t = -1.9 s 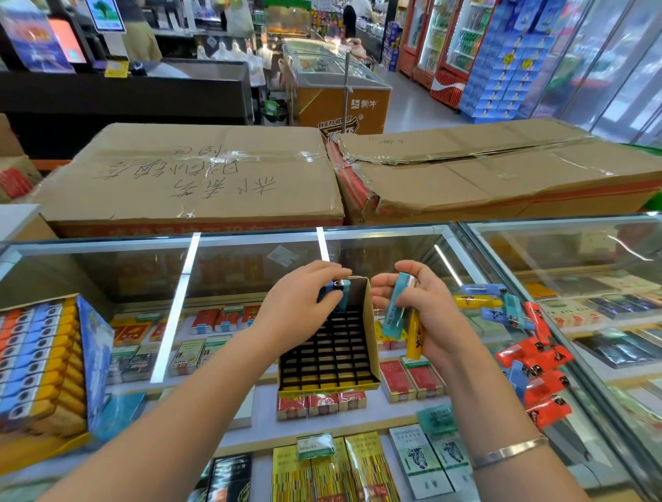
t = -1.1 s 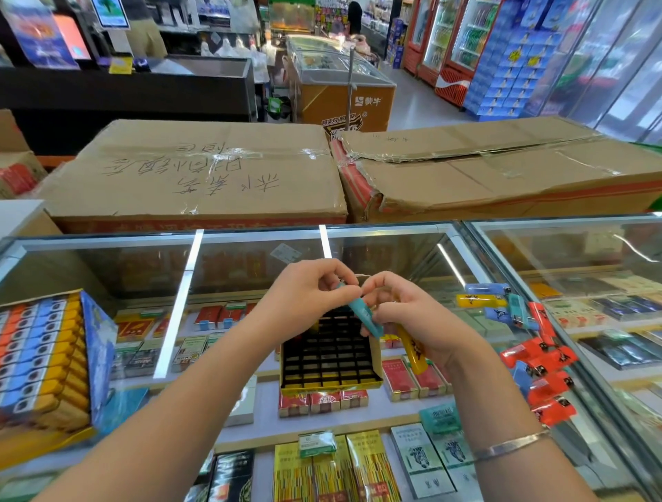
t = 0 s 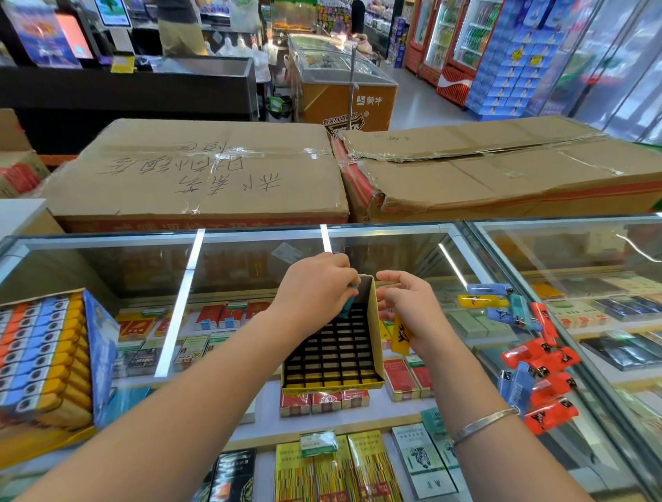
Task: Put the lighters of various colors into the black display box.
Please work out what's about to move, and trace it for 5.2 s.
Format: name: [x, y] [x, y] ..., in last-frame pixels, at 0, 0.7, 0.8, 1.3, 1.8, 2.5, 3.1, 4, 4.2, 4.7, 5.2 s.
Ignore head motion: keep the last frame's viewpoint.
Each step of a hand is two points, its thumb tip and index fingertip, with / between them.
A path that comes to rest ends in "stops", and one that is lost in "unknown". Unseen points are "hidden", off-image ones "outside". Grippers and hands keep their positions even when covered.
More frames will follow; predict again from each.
yellow lighter: [400, 333] [398, 328] [403, 326] [394, 308] [330, 292] [311, 324] [348, 333] stops
teal lighter: [439, 420] [439, 420] [439, 420] [439, 420] [439, 420] [439, 420] [439, 420] [439, 420] [439, 420] [459, 428] [457, 429]
blue lighter: [521, 385] [521, 385] [521, 385] [521, 385] [521, 385] [521, 385] [521, 385] [521, 385] [521, 385] [496, 378] [494, 394]
left hand: [361, 280]/[362, 274] [342, 303]/[359, 272] [350, 307]/[361, 270] [402, 310]/[402, 286] [331, 278]/[335, 271] [323, 308]/[330, 298] [314, 327]/[319, 283] [351, 331]/[349, 281] stops
right hand: [380, 295]/[373, 277] [392, 276]/[385, 288] [402, 269]/[391, 286] [427, 243]/[391, 282] [366, 288]/[360, 271] [371, 287]/[361, 272] [373, 285]/[368, 271] [509, 381]/[522, 379] [519, 372]/[519, 362] [481, 384]/[476, 373] [449, 391]/[472, 399]

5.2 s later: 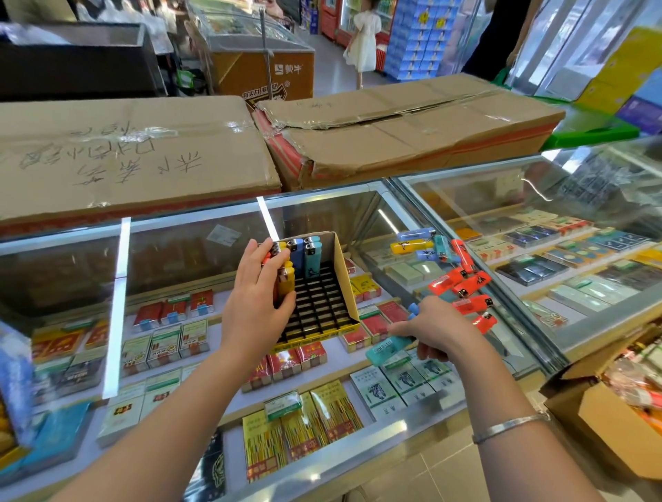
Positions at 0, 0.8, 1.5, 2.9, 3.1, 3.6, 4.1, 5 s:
teal lighter: [390, 348] [323, 292] [262, 253] [292, 262] stops
blue lighter: [415, 309] [357, 285] [327, 247] [336, 256] [338, 255] [329, 285] [301, 270] [284, 270]
blue lighter: hidden [362, 265] [334, 229] [339, 247] [342, 245] [315, 247] [316, 249] [324, 241]
left hand: [292, 291]/[284, 249] [277, 300]/[264, 255] [294, 266]/[295, 235] [291, 275]/[298, 252] [292, 286]/[301, 247] [324, 258]/[320, 254] [294, 243]/[296, 238] [287, 246]/[284, 246]
right hand: [390, 327]/[410, 330] [329, 268]/[338, 260] [303, 240]/[308, 235] [317, 262]/[317, 255] [314, 263]/[332, 257] [286, 285]/[305, 257] [288, 270]/[308, 255] [317, 250]/[308, 243]

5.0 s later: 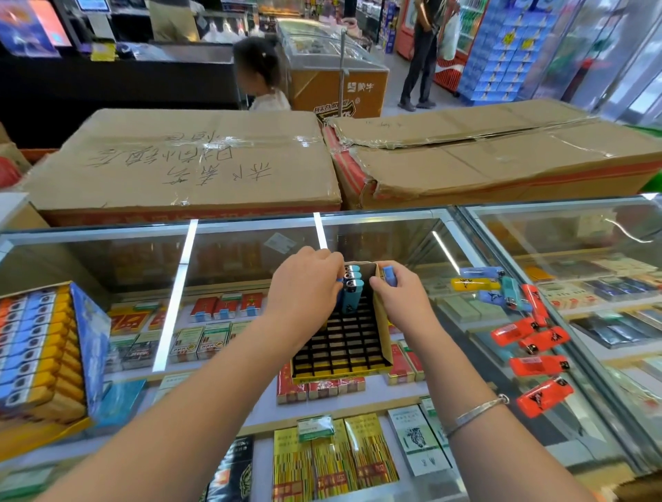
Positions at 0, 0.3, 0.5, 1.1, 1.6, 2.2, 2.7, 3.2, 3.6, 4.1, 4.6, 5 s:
blue lighter: [389, 276] [390, 277] [394, 279] [371, 298] [335, 291] [343, 295] [363, 294] stops
yellow lighter: [476, 285] [476, 285] [476, 285] [476, 285] [476, 285] [476, 285] [476, 285] [476, 285] [454, 280] [430, 275] [439, 281] [453, 280]
left hand: [345, 270]/[341, 268] [332, 278]/[338, 269] [332, 282]/[339, 267] [366, 282]/[384, 272] [336, 274]/[344, 263] [343, 280]/[345, 270] [334, 308]/[317, 246] [351, 307]/[328, 248] [358, 305]/[336, 244] [357, 305]/[337, 247] [356, 307]/[339, 251] [356, 306]/[340, 253]
right hand: [374, 276]/[365, 268] [374, 276]/[365, 268] [374, 283]/[370, 264] [379, 322]/[357, 310] [377, 285]/[370, 248] [374, 300]/[362, 255] [374, 297]/[363, 255] [448, 288]/[438, 272] [462, 292]/[455, 282] [436, 283]/[431, 270] [449, 286]/[441, 278] [459, 285]/[454, 272]

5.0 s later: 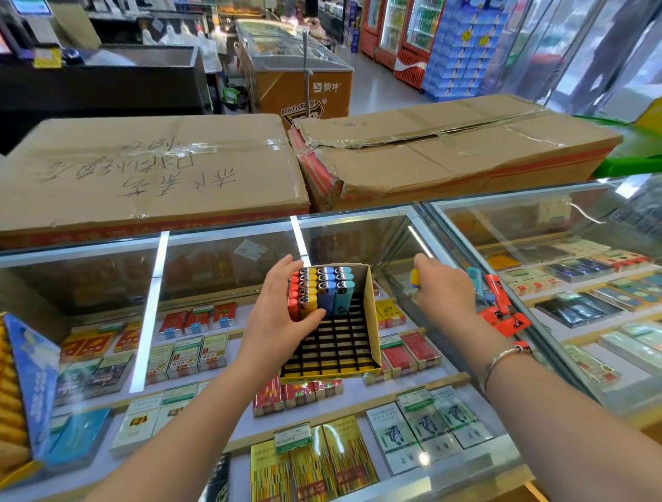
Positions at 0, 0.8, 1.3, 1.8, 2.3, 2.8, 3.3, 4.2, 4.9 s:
yellow lighter: [416, 277] [391, 277] [399, 271] [358, 290] [365, 285] [361, 286] [368, 288] [338, 327] [370, 297]
blue lighter: hidden [382, 278] [378, 282] [348, 314] [359, 283] [357, 283] [363, 285] [318, 291] [300, 310]
blue lighter: hidden hidden [353, 292] [323, 300] [301, 308] [306, 313] [305, 311] hidden hidden
left hand: [323, 311]/[302, 259] [315, 315]/[300, 270] [301, 327]/[284, 278] [317, 310]/[322, 276] [297, 294]/[311, 272] [308, 299]/[318, 286] [302, 325]/[308, 297] [304, 291]/[307, 277] [298, 295]/[301, 275]
right hand: [425, 281]/[420, 268] [383, 279]/[385, 279] [367, 259]/[365, 272] [327, 287]/[327, 290] [342, 285]/[338, 279] [344, 285]/[338, 281] [348, 280]/[344, 286] [333, 269]/[317, 288] [359, 271]/[354, 282]

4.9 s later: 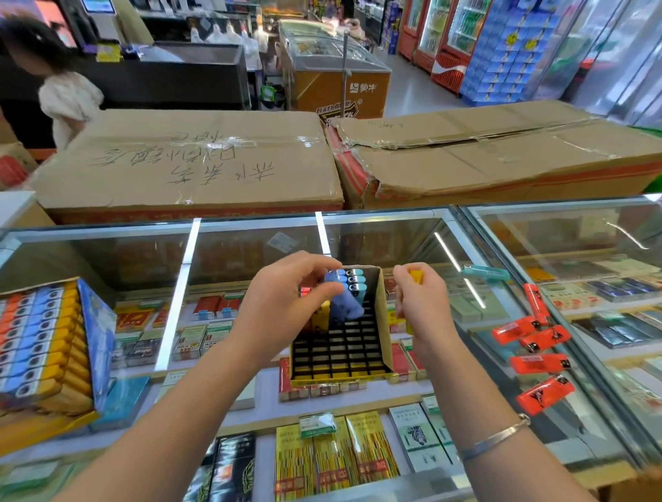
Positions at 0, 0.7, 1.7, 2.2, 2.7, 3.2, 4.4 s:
yellow lighter: [414, 290] [394, 285] [394, 286] [406, 295] [362, 303] [348, 294] [325, 318]
blue lighter: [344, 297] [340, 314] [340, 316] [368, 310] stops
left hand: [340, 283]/[345, 264] [343, 311]/[341, 302] [345, 309]/[343, 304] [326, 293]/[339, 284] [361, 290]/[373, 265] [356, 306]/[361, 292] [322, 319]/[322, 303]
right hand: [397, 267]/[391, 278] [377, 278]/[368, 270] [376, 278]/[368, 270] [392, 307]/[394, 280] [356, 315]/[354, 291] [351, 302]/[356, 284] [367, 279]/[364, 261]

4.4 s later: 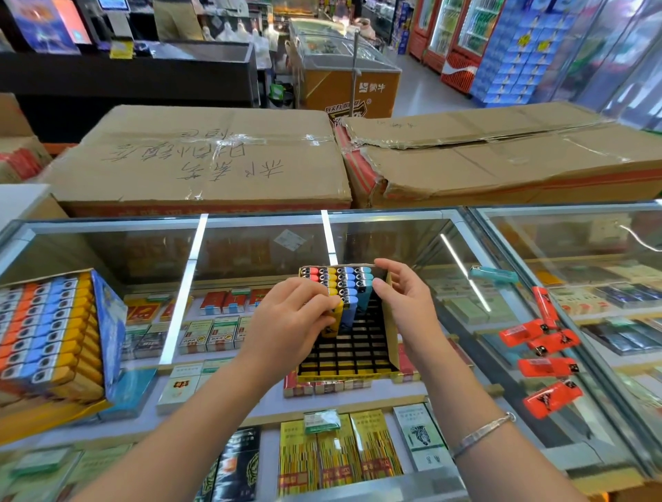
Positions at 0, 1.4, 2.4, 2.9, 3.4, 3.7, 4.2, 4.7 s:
yellow lighter: [333, 315] [358, 317] stops
red lighter: [552, 398] [552, 398] hidden hidden hidden hidden [435, 328] [393, 340]
red lighter: [548, 366] [548, 366] [525, 359] hidden hidden hidden [425, 311] [385, 329]
red lighter: [523, 333] [523, 333] [523, 333] hidden hidden hidden [410, 299] [375, 310]
black slotted display box with yellow rim: [348, 325] [375, 321] [376, 321] [376, 320] [377, 320] [373, 320] [352, 328] [351, 328]
left hand: [330, 316]/[331, 300] [354, 330]/[327, 265] [348, 326]/[328, 266] [338, 324]/[327, 268] [336, 321]/[327, 266] [328, 318]/[328, 267] [316, 331]/[303, 277] [369, 319]/[375, 310]
right hand: [375, 277]/[373, 259] [555, 368]/[585, 360] [523, 371]/[506, 354] [502, 327]/[497, 325] [483, 326]/[475, 319] [431, 322]/[429, 323] [420, 266]/[421, 268] [370, 279]/[360, 289]

